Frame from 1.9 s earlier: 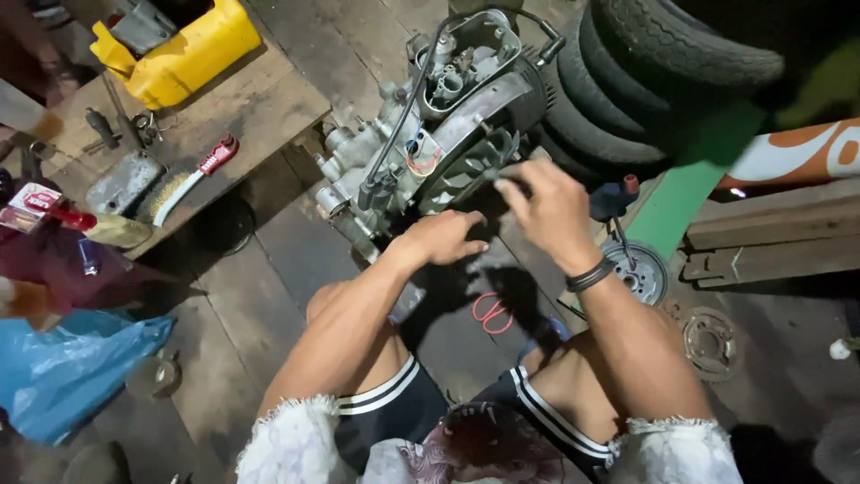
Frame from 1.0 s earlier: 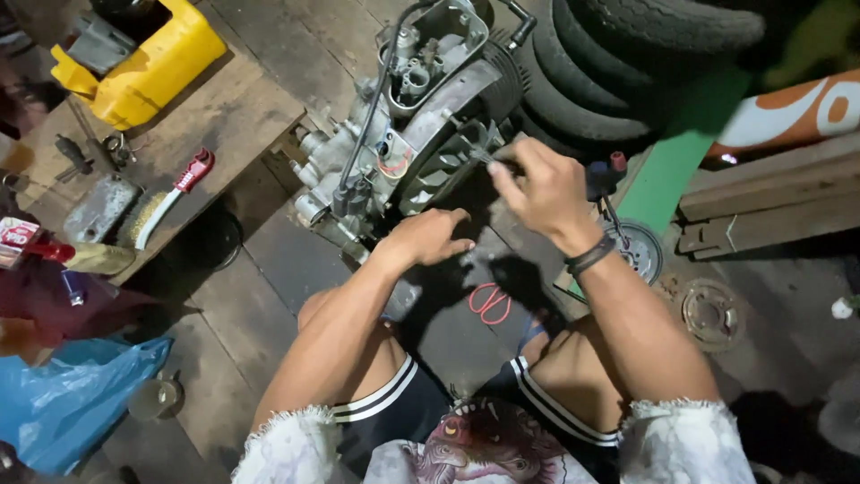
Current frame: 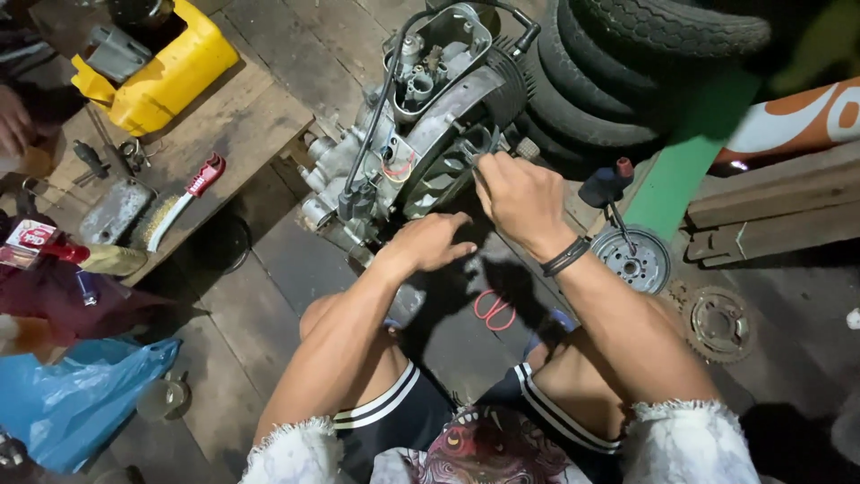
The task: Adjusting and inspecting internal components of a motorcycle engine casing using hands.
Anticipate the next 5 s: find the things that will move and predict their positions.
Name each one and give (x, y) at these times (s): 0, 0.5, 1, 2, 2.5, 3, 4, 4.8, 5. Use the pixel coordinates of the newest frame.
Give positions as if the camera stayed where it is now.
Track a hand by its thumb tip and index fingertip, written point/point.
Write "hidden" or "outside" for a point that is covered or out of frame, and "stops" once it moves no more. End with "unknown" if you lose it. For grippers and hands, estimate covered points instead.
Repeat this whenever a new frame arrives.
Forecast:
small metal wrench: (472, 156) (468, 161) (478, 171) (489, 157) (502, 156) (501, 187) (478, 161) (499, 177) (512, 151)
left hand: (469, 247)/(466, 224) (471, 247)/(467, 225) (469, 247)/(466, 224) (474, 244)/(470, 221) (470, 249)/(465, 222) (488, 248)/(483, 219) (522, 246)/(506, 247) (514, 280)/(511, 252) (483, 272)/(482, 247)
right hand: (477, 172)/(490, 175) (480, 177)/(488, 182) (485, 186)/(500, 185) (500, 175)/(509, 172) (506, 186)/(515, 185) (514, 192)/(514, 181) (489, 169)/(499, 172) (512, 183)/(523, 188) (532, 161)/(534, 164)

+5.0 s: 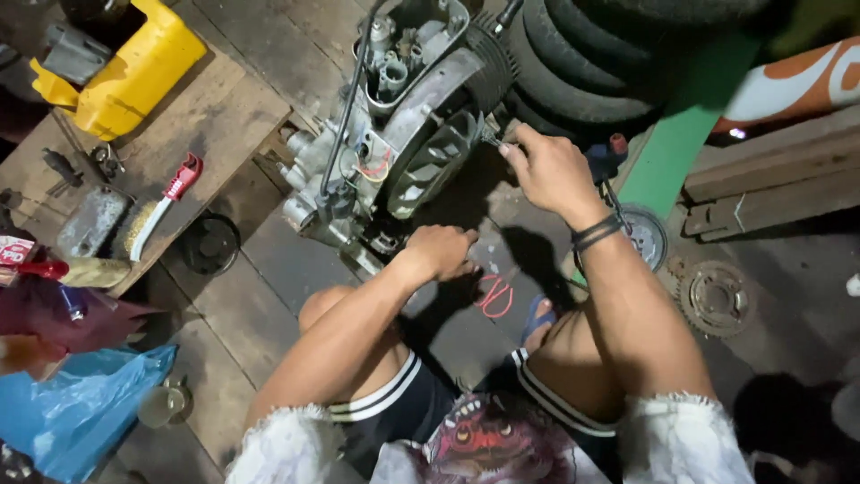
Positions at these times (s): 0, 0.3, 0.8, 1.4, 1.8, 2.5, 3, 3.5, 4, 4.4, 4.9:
small metal wrench: (493, 140) (479, 126) (478, 133) (481, 127) (486, 131) (477, 152) (481, 141) (472, 168) (469, 158) (482, 157) (472, 161)
right hand: (513, 150)/(516, 153) (487, 136)/(492, 139) (485, 141)/(493, 122) (484, 141)/(496, 142) (491, 146)/(504, 145) (494, 159)/(506, 161) (491, 148)/(504, 153) (488, 178)/(502, 175) (482, 171)/(497, 168) (498, 170)/(503, 163) (478, 169)/(490, 173)

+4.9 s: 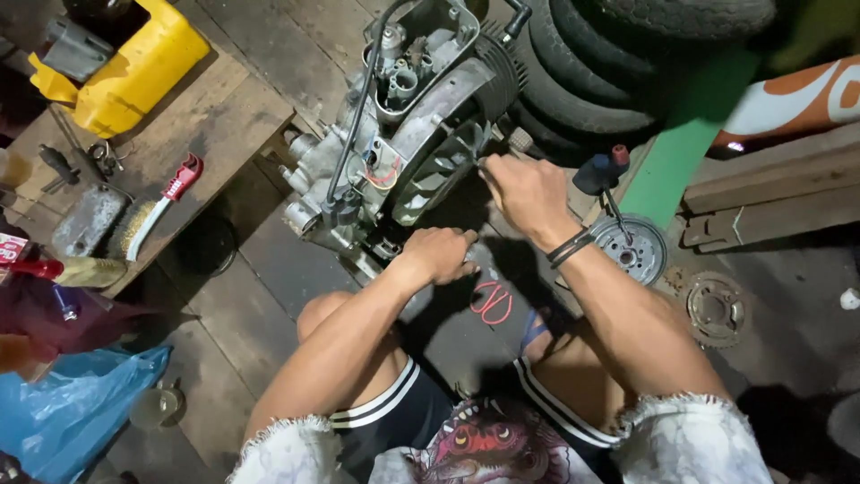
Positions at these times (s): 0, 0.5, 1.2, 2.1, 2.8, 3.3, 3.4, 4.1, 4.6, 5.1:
small metal wrench: (480, 165) (478, 160) (483, 163) (486, 163) (474, 166) (489, 176) (505, 185) (478, 168) (497, 143) (474, 181)
left hand: (469, 266)/(469, 237) (469, 269)/(470, 241) (472, 269)/(471, 243) (470, 269)/(473, 239) (470, 267)/(469, 240) (471, 267)/(470, 241) (471, 273)/(471, 247) (457, 280)/(455, 254) (438, 286)/(435, 254) (429, 260)/(422, 235)
right hand: (485, 174)/(497, 178) (484, 172)/(491, 174) (492, 174)/(495, 174) (498, 174)/(505, 173) (490, 178)/(493, 173) (518, 178)/(517, 184) (527, 187)/(530, 186) (488, 182)/(494, 175) (503, 157)/(511, 154) (479, 185)/(483, 182)

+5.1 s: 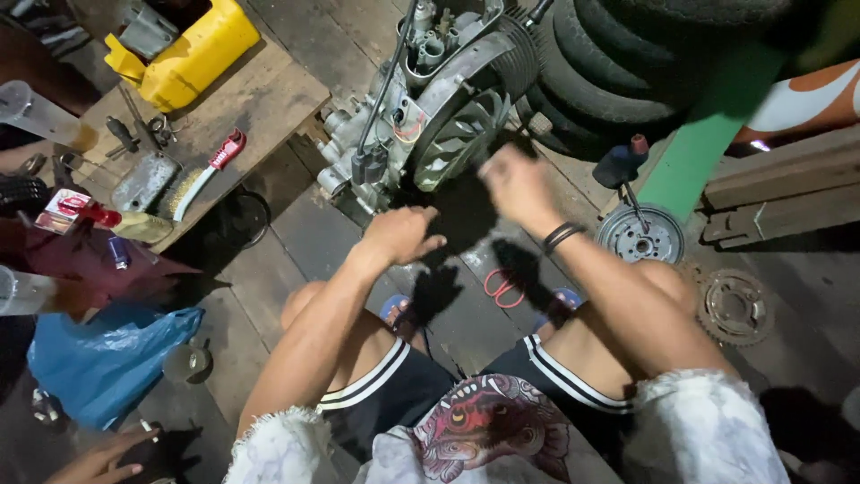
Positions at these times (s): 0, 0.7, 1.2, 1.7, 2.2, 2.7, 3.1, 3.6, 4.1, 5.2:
small metal wrench: (485, 167) (484, 212) (490, 179) (484, 150) (511, 125) (514, 120) (523, 107) (516, 113) (506, 127) (458, 173)
left hand: (436, 240)/(431, 217) (436, 201)/(429, 165) (428, 236)/(424, 199) (426, 222)/(417, 195) (432, 221)/(414, 198) (431, 224)/(416, 196) (430, 225)/(417, 195) (432, 227)/(418, 197) (433, 229)/(419, 199) (429, 241)/(417, 216)
right hand: (490, 171)/(494, 168) (499, 214)/(503, 208) (505, 186)/(510, 177) (485, 162)/(481, 164) (515, 134)/(513, 135) (518, 130)/(520, 131) (532, 122)/(530, 123) (526, 128)/(525, 130) (506, 137)/(511, 139) (470, 178)/(474, 174)

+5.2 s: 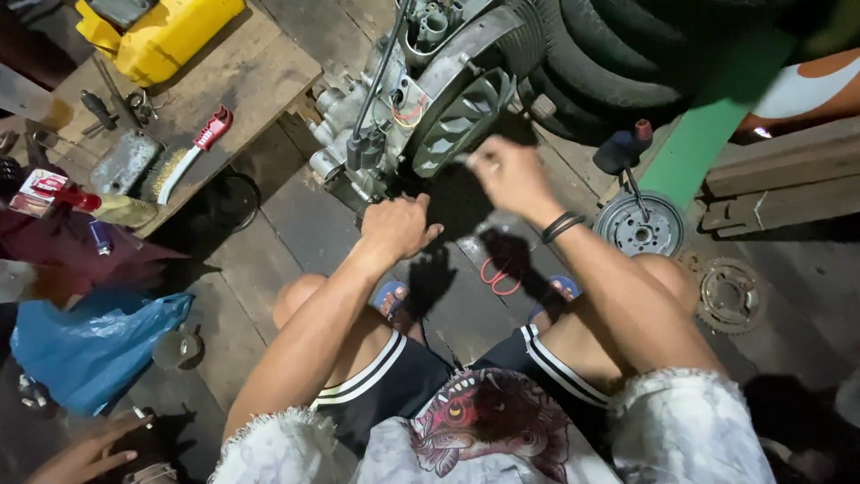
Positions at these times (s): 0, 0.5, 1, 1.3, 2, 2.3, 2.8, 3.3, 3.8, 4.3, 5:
small metal wrench: (464, 159) (481, 135) (524, 102) (449, 183) (486, 153) (528, 103) (511, 121) (460, 199) (536, 99) (500, 138) (471, 153)
left hand: (433, 229)/(420, 203) (435, 232)/(423, 205) (433, 231)/(423, 206) (434, 233)/(425, 206) (435, 232)/(425, 205) (435, 234)/(424, 208) (435, 233)/(426, 207) (445, 228)/(439, 208) (463, 207)/(472, 174) (458, 227)/(454, 191) (455, 252)/(455, 215)
right hand: (476, 164)/(481, 160) (490, 140)/(496, 138) (527, 116)/(534, 118) (469, 182)/(475, 179) (490, 158)/(493, 158) (534, 120)/(535, 123) (516, 134)/(519, 135) (474, 206)/(472, 203) (541, 116)/(539, 119) (510, 151)/(515, 147) (487, 165)/(483, 162)

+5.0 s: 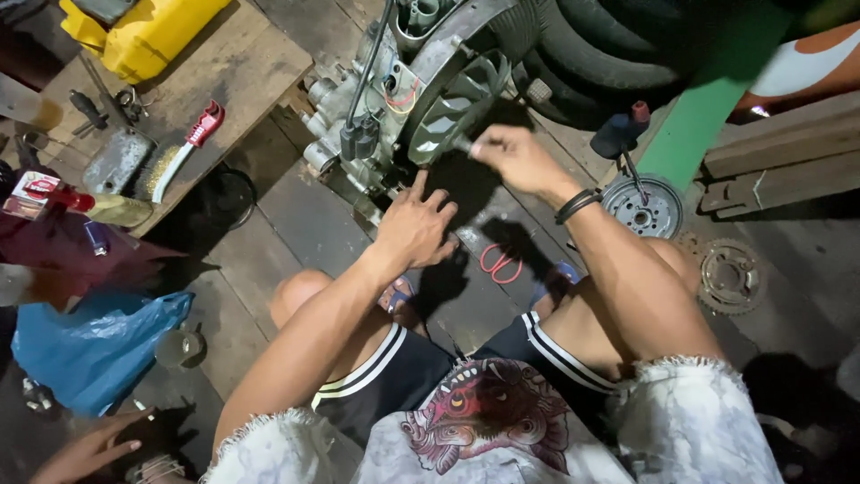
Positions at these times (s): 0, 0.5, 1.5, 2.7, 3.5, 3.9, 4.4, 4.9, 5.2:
small metal wrench: (462, 144) (457, 149) (477, 127) (440, 180) (518, 135) (520, 128) (514, 104) (514, 71) (512, 113)
left hand: (450, 245)/(449, 207) (449, 251)/(450, 211) (459, 251)/(457, 209) (460, 249)/(453, 213) (464, 246)/(463, 202) (465, 244)/(464, 202) (459, 253)/(460, 211) stops
right hand: (480, 155)/(475, 152) (469, 157)/(472, 156) (488, 131)/(492, 129) (458, 187)/(455, 188) (536, 143)/(547, 148) (532, 134)/(546, 131) (528, 125)/(544, 117) (523, 83)/(537, 83) (534, 131)/(544, 124)

